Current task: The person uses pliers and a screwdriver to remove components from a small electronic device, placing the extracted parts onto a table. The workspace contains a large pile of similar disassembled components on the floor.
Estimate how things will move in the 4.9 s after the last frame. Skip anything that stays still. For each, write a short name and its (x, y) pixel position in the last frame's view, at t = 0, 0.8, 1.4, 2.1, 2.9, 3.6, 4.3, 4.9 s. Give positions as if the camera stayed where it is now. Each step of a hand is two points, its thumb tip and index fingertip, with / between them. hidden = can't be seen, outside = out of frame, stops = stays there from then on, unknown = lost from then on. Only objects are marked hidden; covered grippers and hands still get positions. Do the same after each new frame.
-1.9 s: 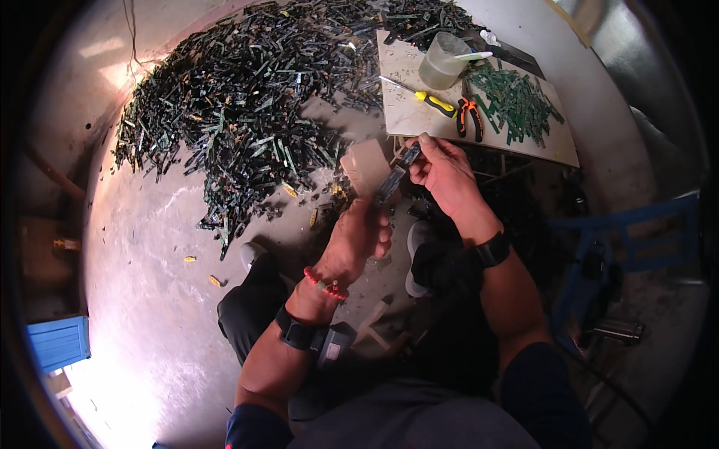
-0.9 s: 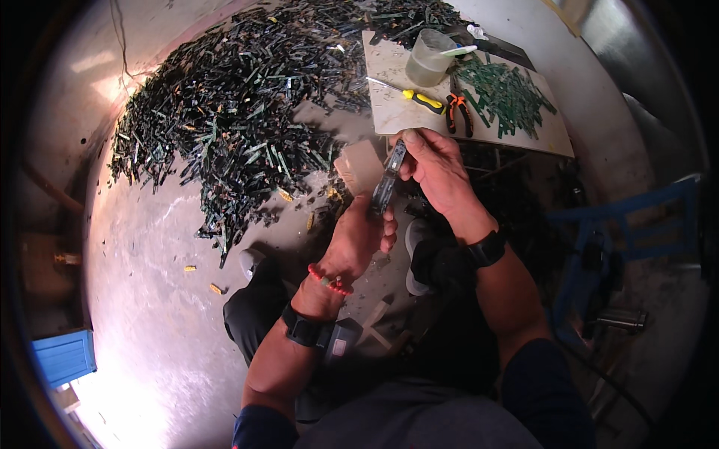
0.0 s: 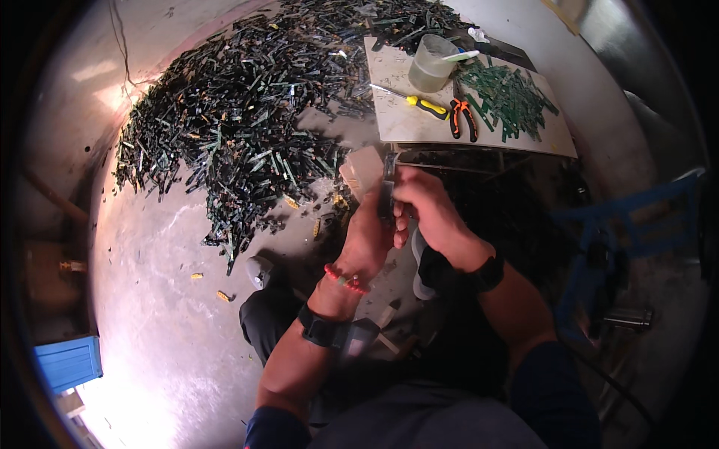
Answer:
narrow dark circuit board strip: (388, 186) (384, 178) (378, 176) (380, 177) (339, 192) (352, 242) (357, 243) (360, 242)
orange and black needle-nose pliers: (461, 106) (461, 106) (461, 106) (459, 105) (496, 138) (399, 340) (397, 336) (402, 324)
left hand: (373, 184)/(397, 205) (367, 179)/(391, 192) (362, 173)/(386, 201) (365, 176)/(388, 203) (325, 188)/(347, 213) (337, 242)/(357, 265) (343, 247)/(368, 261) (348, 246)/(367, 269)
right hand: (398, 185)/(385, 188) (387, 180)/(376, 193) (395, 180)/(389, 197) (455, 126)/(476, 117) (516, 160)/(487, 146) (408, 339)/(387, 330) (401, 335)/(377, 322) (405, 322)/(381, 318)

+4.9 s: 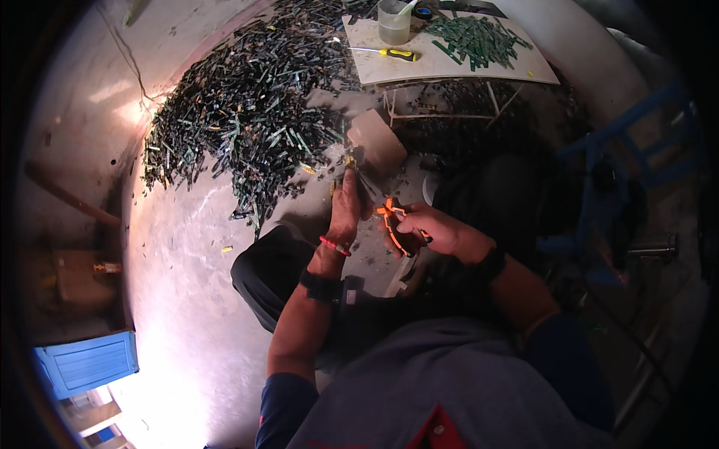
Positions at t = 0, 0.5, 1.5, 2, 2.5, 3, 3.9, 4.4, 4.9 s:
narrow dark circuit board strip: (358, 168) (362, 170) (355, 169) (361, 166) (347, 166) (349, 159) (343, 154) (344, 156) (325, 153)
orange and black needle-nose pliers: (389, 209) (392, 212) (383, 213) (395, 199) (384, 192) (378, 184) (376, 183) (383, 175) (363, 179)
left hand: (348, 172)/(369, 193) (352, 174)/(368, 201) (339, 164)/(365, 185) (347, 174)/(365, 190) (339, 174)/(361, 186) (336, 170)/(354, 182) (333, 161)/(352, 175) (331, 165)/(349, 181) (329, 158)/(350, 173)
right hand: (401, 224)/(381, 227) (400, 214)/(384, 224) (390, 231)/(379, 233) (403, 224)/(400, 219) (396, 206)/(395, 193) (383, 202)/(384, 210) (380, 205)/(381, 215) (392, 191)/(395, 182) (370, 197)/(371, 219)

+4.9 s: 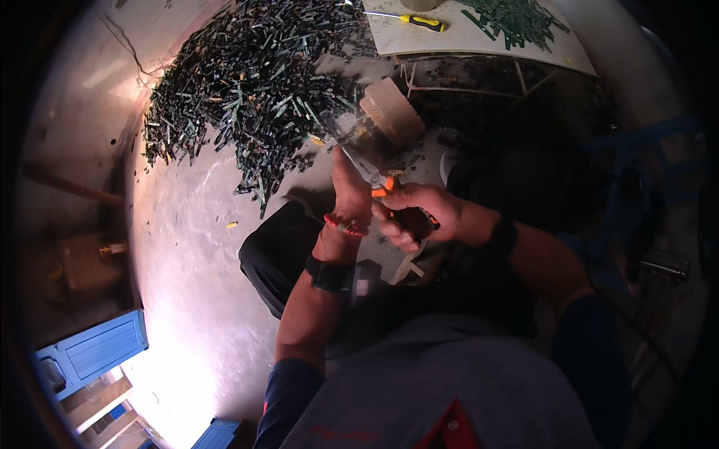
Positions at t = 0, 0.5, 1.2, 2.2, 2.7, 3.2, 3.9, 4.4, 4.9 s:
narrow dark circuit board strip: (336, 135) (358, 143) (363, 136) (349, 131) (358, 133) (368, 136) (358, 137) (365, 139) (366, 141)
orange and black needle-nose pliers: (383, 187) (406, 183) (409, 182) (391, 183) (398, 183) (406, 177) (392, 181) (395, 180) (412, 175)
left hand: (340, 141)/(364, 159) (343, 140)/(381, 158) (352, 139)/(383, 157) (340, 138)/(365, 154) (348, 138)/(369, 149) (353, 143)/(371, 158) (343, 149)/(362, 163) (356, 148)/(377, 156) (358, 152)/(370, 163)
right hand: (387, 196)/(388, 219) (406, 198)/(410, 198) (408, 197)/(410, 207) (394, 193)/(387, 207) (403, 193)/(402, 210) (404, 195)/(410, 203) (390, 183)/(385, 212) (398, 186)/(384, 210) (414, 188)/(421, 175)

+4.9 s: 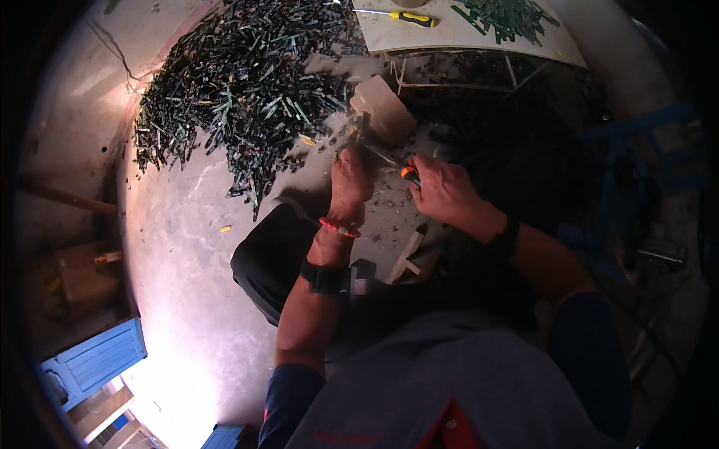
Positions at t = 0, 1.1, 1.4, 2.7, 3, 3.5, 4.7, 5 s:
narrow dark circuit board strip: (358, 138) (343, 134) (358, 131) (330, 138) (360, 137) (346, 131) (397, 145) (344, 133)
orange and black needle-nose pliers: (406, 171) (387, 186) (402, 168) (381, 182) (402, 180) (394, 168) (373, 218) (392, 190)
left hand: (351, 149)/(363, 160) (343, 145)/(365, 149) (344, 146)/(354, 163) (329, 140)/(356, 161) (344, 150)/(359, 168) (330, 144)/(354, 156) (391, 167)/(381, 165) (335, 143)/(353, 160)
right hand: (409, 184)/(415, 171) (398, 193)/(392, 216) (409, 174)/(410, 166) (388, 199)/(388, 204) (406, 203)/(409, 205) (401, 185)/(405, 172) (386, 239)/(382, 253) (400, 209)/(389, 217)

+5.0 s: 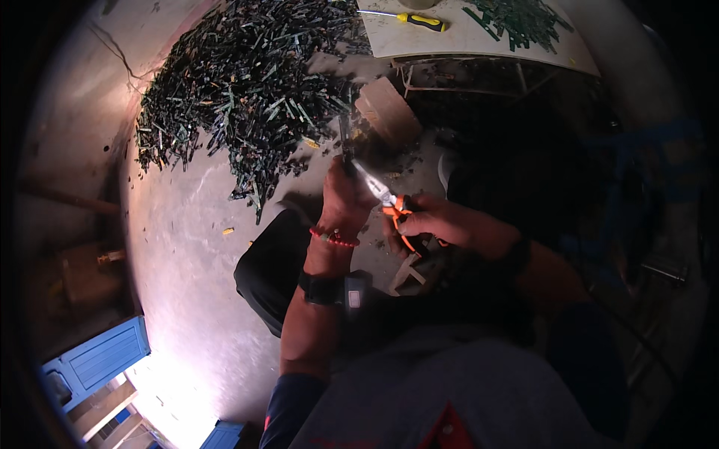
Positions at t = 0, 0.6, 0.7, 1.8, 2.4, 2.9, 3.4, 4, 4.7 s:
narrow dark circuit board strip: (346, 144) (358, 144) (359, 145) (368, 153) (360, 150) (353, 153) (363, 145) (359, 157) (365, 178)
orange and black needle-nose pliers: (394, 208) (394, 200) (395, 201) (412, 188) (405, 202) (395, 211) (408, 189) (411, 191) (415, 212)
left hand: (337, 153)/(355, 172) (344, 156)/(363, 172) (345, 157)/(365, 172) (352, 164)/(369, 181) (343, 159)/(364, 184) (341, 158)/(363, 175) (342, 160)/(364, 179) (320, 161)/(354, 181) (349, 158)/(364, 177)
right hand: (403, 228)/(391, 235) (402, 219)/(393, 229) (402, 218)/(389, 226) (419, 200)/(424, 192) (407, 223)/(406, 230) (397, 228)/(394, 240) (408, 204)/(413, 199) (413, 208)/(419, 204) (419, 233)/(429, 237)

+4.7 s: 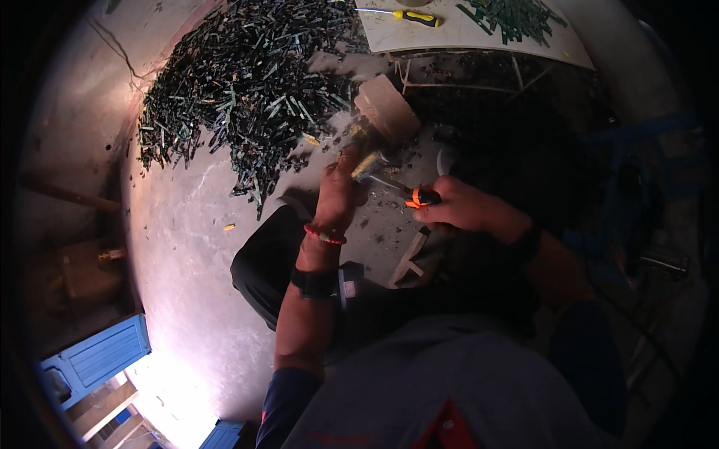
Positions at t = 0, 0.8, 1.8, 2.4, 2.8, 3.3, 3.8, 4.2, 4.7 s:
narrow dark circuit board strip: (365, 166) (356, 170) (361, 162) (357, 150) (358, 159) (356, 147) (351, 148) (336, 169) (350, 165)
orange and black needle-nose pliers: (413, 198) (405, 196) (410, 193) (408, 175) (408, 194) (403, 186) (394, 198) (393, 196) (409, 185)
left hand: (349, 147)/(363, 165) (333, 149)/(348, 169) (345, 154)/(365, 178) (334, 147)/(360, 166) (344, 157)/(366, 175) (338, 150)/(356, 161) (332, 146)/(356, 164) (333, 147)/(366, 168) (325, 150)/(358, 174)
right hand: (418, 217)/(428, 222) (406, 212)/(414, 212) (412, 211)/(418, 222) (414, 186)/(420, 173) (414, 210)/(423, 223) (400, 202)/(412, 204) (392, 217)/(399, 222) (394, 213)/(400, 219) (420, 198)/(424, 185)

